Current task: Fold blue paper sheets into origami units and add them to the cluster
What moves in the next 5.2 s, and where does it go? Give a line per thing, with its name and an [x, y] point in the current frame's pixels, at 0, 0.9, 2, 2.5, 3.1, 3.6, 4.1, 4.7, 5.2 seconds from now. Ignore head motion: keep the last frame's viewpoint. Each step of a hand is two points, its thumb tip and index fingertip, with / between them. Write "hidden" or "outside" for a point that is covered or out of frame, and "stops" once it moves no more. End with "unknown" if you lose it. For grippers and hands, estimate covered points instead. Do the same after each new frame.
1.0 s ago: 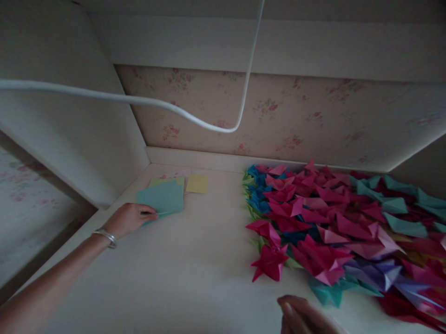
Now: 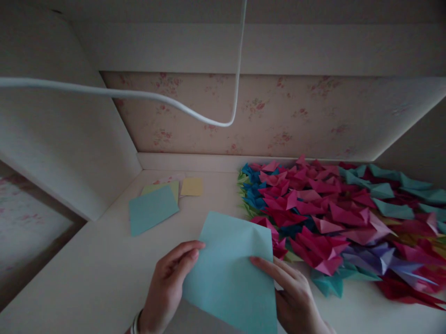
light blue origami paper sheet: [233, 269] [238, 255] [232, 288] [231, 292] [232, 295] [230, 292] [233, 291] [233, 291] [230, 286]
left hand: [196, 251]/[202, 250] [210, 273]/[208, 249] [220, 284]/[228, 261] [221, 280]/[228, 262] [220, 283]/[227, 262] [216, 279]/[224, 260] [214, 289]/[228, 263] [215, 287]/[226, 264] [213, 281]/[221, 260]
right hand: [270, 277]/[250, 262] [263, 259]/[264, 254] [249, 268]/[243, 250] [248, 267]/[243, 256] [250, 263]/[242, 253] [253, 258]/[249, 255] [237, 277]/[231, 285] [256, 257]/[245, 280] [243, 266]/[237, 295]

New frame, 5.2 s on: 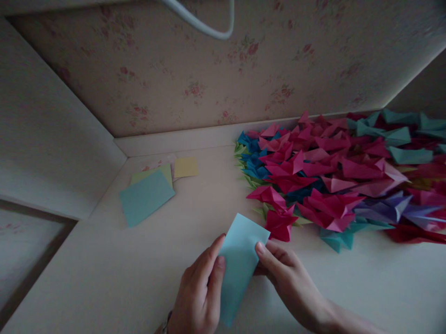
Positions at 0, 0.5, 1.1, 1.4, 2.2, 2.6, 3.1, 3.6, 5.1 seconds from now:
light blue origami paper sheet: [239, 263] [238, 263] [236, 257] [234, 259] [245, 254] [235, 253] [240, 262] [243, 239] [233, 238]
left hand: [220, 260]/[226, 238] [218, 260]/[223, 236] [214, 257]/[217, 235] [212, 255]/[212, 235] [225, 256]/[222, 271] [219, 245]/[217, 241] [218, 253]/[224, 253] [235, 270]/[242, 261] [222, 258]/[228, 262]
right hand: [251, 242]/[248, 270] [242, 257]/[237, 294] [236, 298]/[242, 307] [228, 327]/[250, 320] [260, 240]/[254, 247] [266, 244]/[263, 220] [257, 265]/[255, 264] [259, 254]/[253, 251] [251, 253]/[254, 268]

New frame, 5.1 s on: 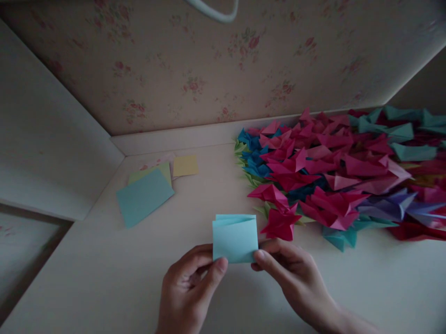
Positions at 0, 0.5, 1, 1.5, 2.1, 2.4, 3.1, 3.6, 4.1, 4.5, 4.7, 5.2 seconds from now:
light blue origami paper sheet: [235, 239] [235, 242] [239, 245] [239, 243] [235, 249] [233, 245] [236, 251] [232, 257] [222, 241] [224, 233] [226, 234] [227, 237]
left hand: [224, 260]/[230, 264] [223, 255]/[211, 252] [225, 255]/[219, 248] [231, 253]/[226, 246] [236, 253]/[236, 266] [221, 242]/[212, 232] [237, 280]/[228, 249] [217, 273]/[213, 264] [209, 246]/[193, 259] [225, 263]/[227, 263] [224, 263]/[225, 261] [221, 259]/[219, 253]
right hand: [254, 254]/[257, 270] [252, 253]/[252, 250] [239, 265]/[239, 276] [244, 258]/[239, 277] [241, 260]/[238, 283] [248, 248]/[248, 266] [255, 262]/[244, 275] [266, 256]/[252, 256] [256, 264]/[248, 267] [257, 257]/[253, 263] [255, 256]/[252, 269] [252, 258]/[254, 269]

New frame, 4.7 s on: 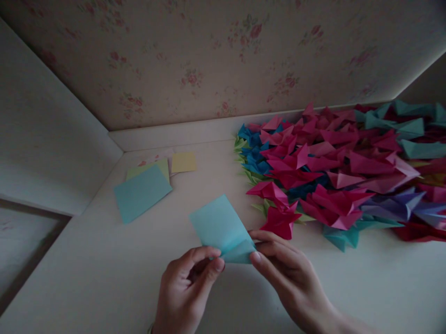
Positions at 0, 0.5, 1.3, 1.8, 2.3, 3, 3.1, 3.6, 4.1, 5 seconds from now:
light blue origami paper sheet: [223, 232] [223, 234] [223, 241] [227, 243] [210, 229] [231, 256] [231, 248] [235, 238] [235, 243] [236, 243]
left hand: [220, 261]/[221, 259] [217, 257]/[215, 251] [222, 252]/[220, 261] [226, 254]/[224, 264] [206, 237]/[205, 246] [210, 253]/[214, 236] [211, 253]/[214, 231] [219, 256]/[225, 255] [223, 263]/[227, 265] [222, 253]/[221, 243]
right hand: [252, 255]/[248, 268] [249, 257]/[251, 268] [246, 255]/[247, 247] [236, 267]/[236, 251] [241, 259]/[242, 257] [253, 274]/[248, 252] [248, 282]/[238, 266] [258, 262]/[252, 267] [254, 257]/[254, 262] [250, 249]/[256, 241]

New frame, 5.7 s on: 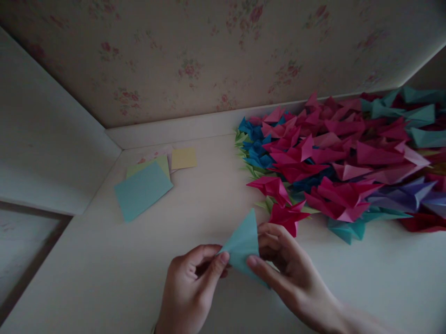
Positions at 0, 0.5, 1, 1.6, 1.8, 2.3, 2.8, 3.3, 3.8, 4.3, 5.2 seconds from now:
light blue origami paper sheet: [245, 247] [249, 248] [229, 233] [237, 262] [246, 268] [244, 264] [244, 262] [249, 253] [266, 288] [242, 275] [238, 276]
left hand: [230, 254]/[234, 259] [235, 257]/[239, 261] [219, 240]/[220, 246] [223, 241]/[226, 254] [232, 246]/[234, 262] [228, 245]/[231, 262] [228, 244]/[232, 260] [226, 244]/[235, 254] [246, 260]/[254, 263] [224, 243]/[222, 238] [230, 254]/[232, 243]
right hand: [248, 256]/[250, 237] [238, 267]/[241, 227] [242, 257]/[237, 234] [257, 264]/[248, 250] [255, 275]/[246, 255] [260, 268]/[248, 258] [258, 270]/[249, 258] [267, 254]/[266, 232] [262, 278]/[254, 242] [268, 265]/[245, 265] [249, 259]/[240, 261]

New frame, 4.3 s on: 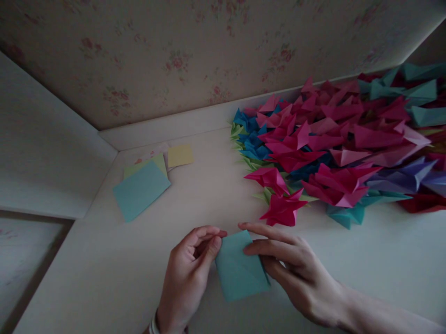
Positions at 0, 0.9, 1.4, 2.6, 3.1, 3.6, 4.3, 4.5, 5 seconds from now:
light blue origami paper sheet: [241, 265] [238, 267] [250, 273] [242, 258] [240, 253] [233, 261] [240, 265] [237, 264] [244, 264]
left hand: [222, 236]/[221, 231] [229, 246]/[231, 236] [244, 260]/[243, 242] [230, 268]/[231, 242] [230, 266]/[240, 249] [238, 271]/[240, 260] [244, 259]/[251, 284] [238, 251]/[243, 277] [232, 253]/[232, 228]
right hand: [266, 254]/[244, 256] [248, 250]/[239, 252] [249, 240]/[246, 250] [256, 246]/[244, 244] [252, 267]/[245, 256] [251, 299]/[239, 266] [247, 250]/[247, 269] [245, 252]/[244, 264] [251, 247]/[256, 260]

